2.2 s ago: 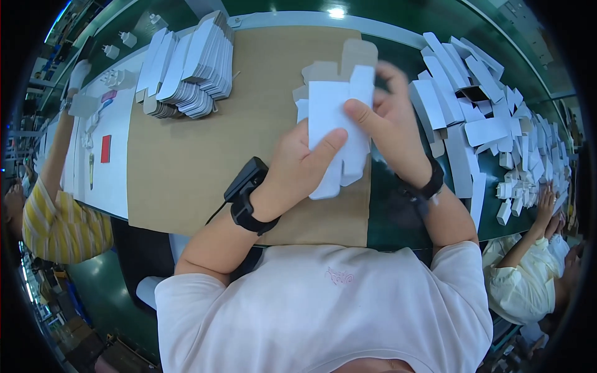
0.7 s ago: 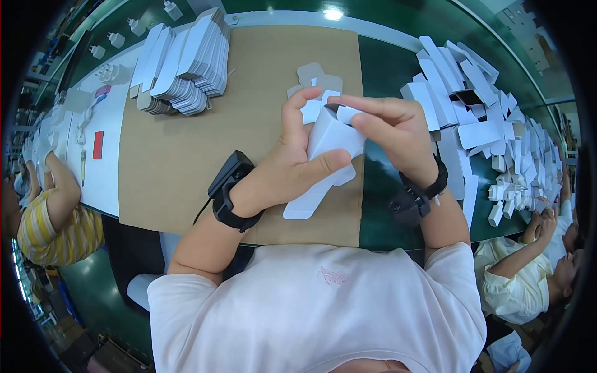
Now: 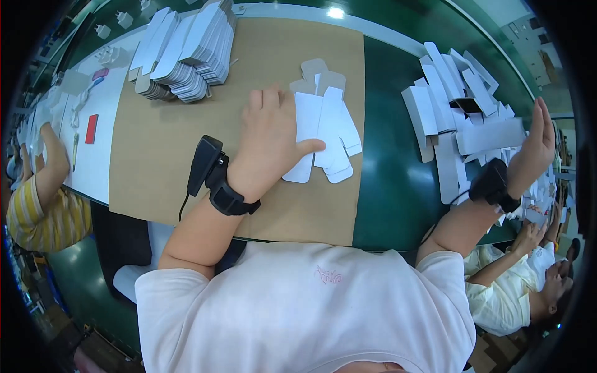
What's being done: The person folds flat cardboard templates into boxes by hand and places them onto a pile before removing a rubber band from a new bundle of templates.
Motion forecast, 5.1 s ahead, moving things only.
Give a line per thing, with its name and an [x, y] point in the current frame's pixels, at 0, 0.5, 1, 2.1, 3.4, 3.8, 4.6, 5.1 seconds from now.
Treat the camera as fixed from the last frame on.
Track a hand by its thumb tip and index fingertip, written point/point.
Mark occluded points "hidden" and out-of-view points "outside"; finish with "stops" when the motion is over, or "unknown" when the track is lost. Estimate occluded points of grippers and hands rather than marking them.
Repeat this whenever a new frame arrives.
white cardboard box template: [303, 132] [328, 119] [325, 140] [416, 117] [483, 119] stops
white cardboard box template: [330, 126] [330, 126] [330, 126] [330, 126] [343, 108] [334, 127] [329, 140] [375, 123]
left hand: [313, 137]/[292, 92] [335, 152]/[322, 134] [342, 133]/[323, 88] [331, 133]/[309, 87] [330, 128]/[317, 126] [348, 142]/[333, 108] [345, 138]/[319, 85] [338, 131]/[323, 90]
right hand: [532, 101]/[531, 90] [341, 112]/[343, 99] [347, 113]/[341, 95] [453, 89]/[451, 65] [358, 105]/[364, 62] [343, 128]/[366, 120] [361, 105]/[345, 91] [415, 101]/[411, 85]

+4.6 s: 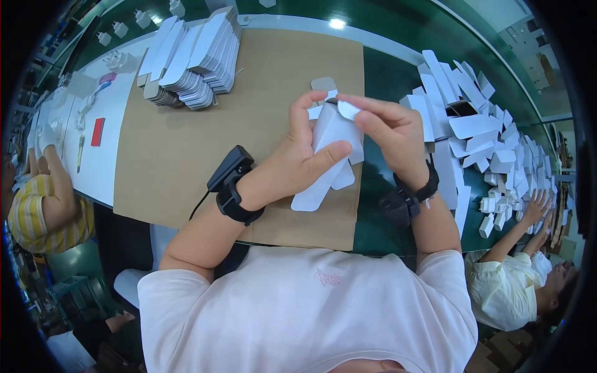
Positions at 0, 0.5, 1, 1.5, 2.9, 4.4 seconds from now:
white cardboard box template: [331, 147] [374, 132] [473, 125] stops
white cardboard box template: [344, 173] [344, 173] [335, 136] [335, 143] [329, 140] [321, 145]
left hand: [346, 145]/[323, 95] [340, 139]/[326, 100] [326, 161]/[309, 116] [328, 162]/[314, 115] [329, 139]/[307, 88] [342, 137]/[312, 84]
right hand: [362, 115]/[347, 101] [413, 110]/[409, 95] [359, 117]/[356, 92] [327, 107]/[329, 73] [327, 116]/[331, 93] [348, 125]/[334, 89]

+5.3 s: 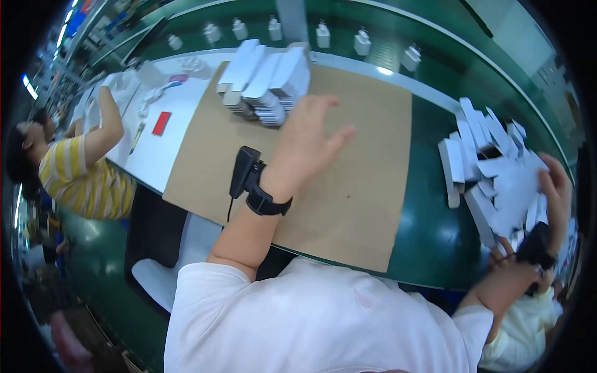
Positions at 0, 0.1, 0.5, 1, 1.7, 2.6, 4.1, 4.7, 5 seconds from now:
white cardboard box template: [516, 194] [542, 204] hidden hidden hidden hidden hidden hidden hidden
bundle of flat box templates: [280, 82] [280, 82] [280, 82] [269, 77] [338, 88] [311, 102] [337, 119] stops
white binding band: hidden hidden hidden hidden [362, 151] [312, 148] [328, 177] [331, 169] [358, 149]
left hand: [349, 132]/[334, 105] [299, 97]/[280, 78] [287, 87]/[271, 72] [293, 102]/[273, 80] [298, 98]/[284, 80] [300, 107]/[334, 105] [320, 118]/[354, 115] [348, 148]/[361, 135] [324, 118]/[355, 116]
right hand: [542, 172]/[542, 157] [559, 173]/[560, 164] [368, 87]/[377, 59] [284, 57]/[314, 60] [346, 61]/[357, 47] [357, 144]/[357, 122] [377, 146]/[382, 132] [368, 146]/[374, 132] [387, 141]/[392, 134]

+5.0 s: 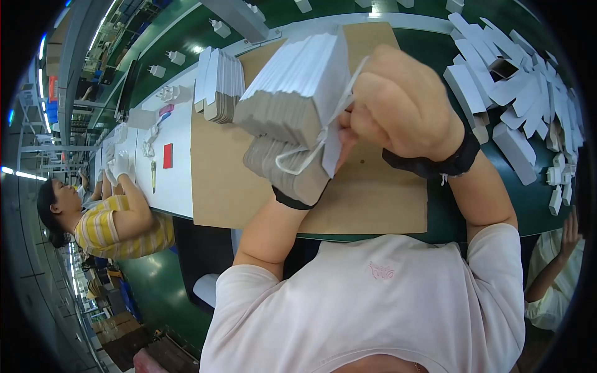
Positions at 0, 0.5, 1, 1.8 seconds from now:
bundle of flat box templates: [294, 103] [276, 104] [271, 94] [279, 100]
white binding band: [328, 126] [349, 74] [355, 127] [336, 181]
left hand: [293, 99]/[328, 82] [282, 91]/[333, 81] [261, 93]/[289, 76] [325, 114]/[313, 96]
right hand: [363, 101]/[360, 94] [424, 17]/[425, 14] [450, 208]/[450, 192] [333, 117]/[315, 105]

